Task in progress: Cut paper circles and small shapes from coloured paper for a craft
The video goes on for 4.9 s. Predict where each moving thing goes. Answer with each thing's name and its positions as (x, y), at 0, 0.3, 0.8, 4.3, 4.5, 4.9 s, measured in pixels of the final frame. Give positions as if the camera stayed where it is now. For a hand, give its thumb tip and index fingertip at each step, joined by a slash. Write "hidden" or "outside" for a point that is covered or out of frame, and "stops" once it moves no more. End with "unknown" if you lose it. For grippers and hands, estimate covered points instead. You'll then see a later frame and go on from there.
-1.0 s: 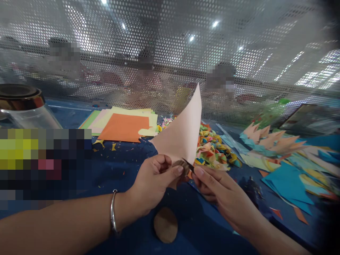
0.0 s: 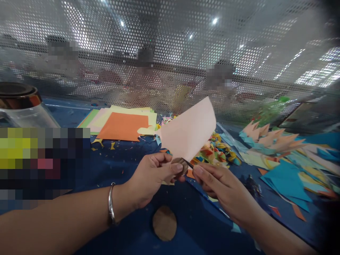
pale pink paper sheet: (189, 132) (189, 133) (204, 138) (234, 188) (212, 157) (195, 152)
small thread snips: (191, 166) (192, 166) (192, 167) hidden (203, 155) (195, 170)
smaller cardboard disc: (179, 167) (179, 167) (178, 167) (173, 178) (175, 184) (178, 179)
left hand: (205, 166)/(198, 169) (205, 166)/(199, 170) (206, 169)/(192, 166) (196, 199)/(194, 196) (199, 202)/(197, 198) (200, 200)/(197, 186)

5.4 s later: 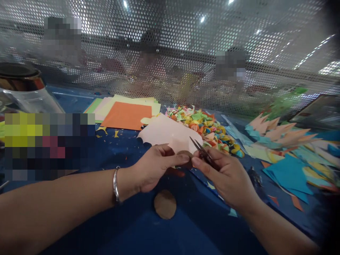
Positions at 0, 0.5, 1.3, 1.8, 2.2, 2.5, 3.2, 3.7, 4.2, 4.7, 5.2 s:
small thread snips: (204, 153) (193, 153) (193, 156) (195, 156) (196, 156) (197, 156) (198, 155) (197, 154) (196, 156) stops
star-shaped pink paper scrap: hidden hidden hidden hidden hidden hidden hidden hidden hidden (177, 147) (178, 140)
left hand: (213, 161)/(208, 159) (207, 153)/(203, 156) (210, 158)/(202, 163) (209, 157)/(204, 163) (209, 158)/(204, 163) (209, 159)/(205, 164) (211, 159)/(206, 165) (209, 157)/(208, 162) (209, 158)/(209, 162) (208, 161)/(204, 164) (205, 161)/(208, 159)
right hand: (210, 159)/(210, 164) (213, 155)/(211, 169) (214, 158)/(218, 175) (215, 158)/(219, 175) (216, 158)/(222, 175) (217, 157)/(224, 175) (217, 158)/(224, 175) (218, 158)/(223, 174) (217, 158)/(220, 174) (216, 158)/(224, 176) (216, 161)/(224, 176)

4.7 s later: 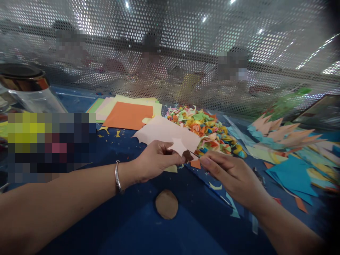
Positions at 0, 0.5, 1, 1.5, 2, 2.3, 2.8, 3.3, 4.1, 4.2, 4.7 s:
pale pink paper sheet: (166, 132) (166, 132) (166, 132) (166, 132) (166, 132) (166, 132) (166, 132) (166, 132) (166, 132) (166, 132) (176, 144)
small thread snips: (198, 157) (197, 157) (196, 160) (196, 159) (196, 161) (196, 161) (195, 162) (197, 152) (196, 150) (196, 150) (199, 148)
smaller cardboard disc: (184, 156) (182, 154) (183, 159) (182, 159) (182, 161) (182, 162) (181, 164) (184, 175) (184, 187) (187, 188) (191, 207)
star-shaped pink paper scrap: (179, 147) (182, 164) stops
left hand: (210, 161)/(206, 164) (207, 161)/(209, 159) (206, 168)/(198, 171) (203, 168)/(197, 171) (202, 171)/(203, 172) (201, 171)/(204, 173) (199, 173)/(205, 175) (209, 185)/(208, 181) (211, 193)/(207, 184) (214, 192)/(208, 183) (179, 141)/(181, 138)
right hand: (218, 158)/(226, 176) (218, 161)/(226, 177) (216, 162)/(227, 179) (216, 163)/(226, 180) (215, 165)/(226, 181) (213, 165)/(225, 180) (213, 166)/(222, 180) (218, 158)/(226, 172) (214, 159)/(224, 169) (214, 158)/(225, 168) (216, 157)/(223, 164)

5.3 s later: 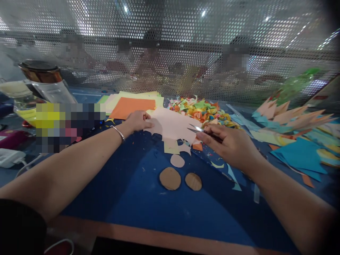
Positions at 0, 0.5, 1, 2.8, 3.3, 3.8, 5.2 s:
pale pink paper sheet: (171, 125) (171, 125) (170, 126) (162, 106) stops
small thread snips: (199, 131) (198, 132) (197, 133) (198, 134) hidden hidden (179, 170)
orange paper sheet: (132, 107) (132, 107) (132, 107) hidden (139, 35) (208, 88) (200, 86)

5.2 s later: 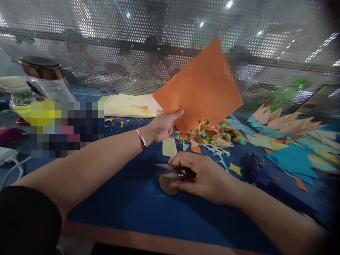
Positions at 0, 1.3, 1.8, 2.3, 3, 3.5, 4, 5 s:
small thread snips: (178, 171) (215, 127) (214, 126) (217, 126) (212, 123) (207, 124) stops
larger cardboard disc: (169, 183) (195, 144) (195, 142) (193, 138) (187, 122) (193, 122) stops
orange paper sheet: (201, 89) (214, 110) (212, 111) (208, 105) (191, 91) (201, 86) (209, 86) (211, 78)
left hand: (202, 112)/(203, 111) (212, 130)/(222, 135) (221, 146)/(217, 142) (217, 139)/(219, 135) (208, 121)/(207, 117) (213, 121)/(210, 116) (216, 126)/(214, 119) (215, 125)/(212, 120)
right hand: (188, 185)/(193, 176) (215, 137)/(232, 140) (217, 136)/(231, 140) (221, 135)/(234, 138) (229, 125)/(231, 140) (225, 124)/(230, 140) (226, 124)/(231, 140) (226, 125)/(232, 142)

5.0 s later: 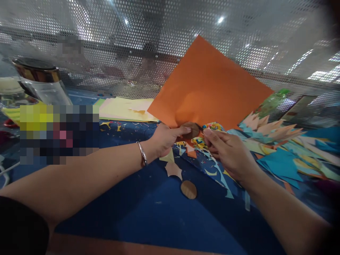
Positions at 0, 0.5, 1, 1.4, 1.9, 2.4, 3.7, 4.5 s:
orange paper sheet: (207, 86) (220, 96) (226, 95) (241, 94) (256, 91) (218, 110) (218, 117) (205, 133)
left hand: (211, 130)/(209, 126) (214, 131)/(210, 118) (213, 131)/(206, 111) (212, 131)/(203, 113) (212, 129)/(207, 126) (213, 130)/(212, 127) (217, 135)/(213, 135) (216, 135)/(214, 135)

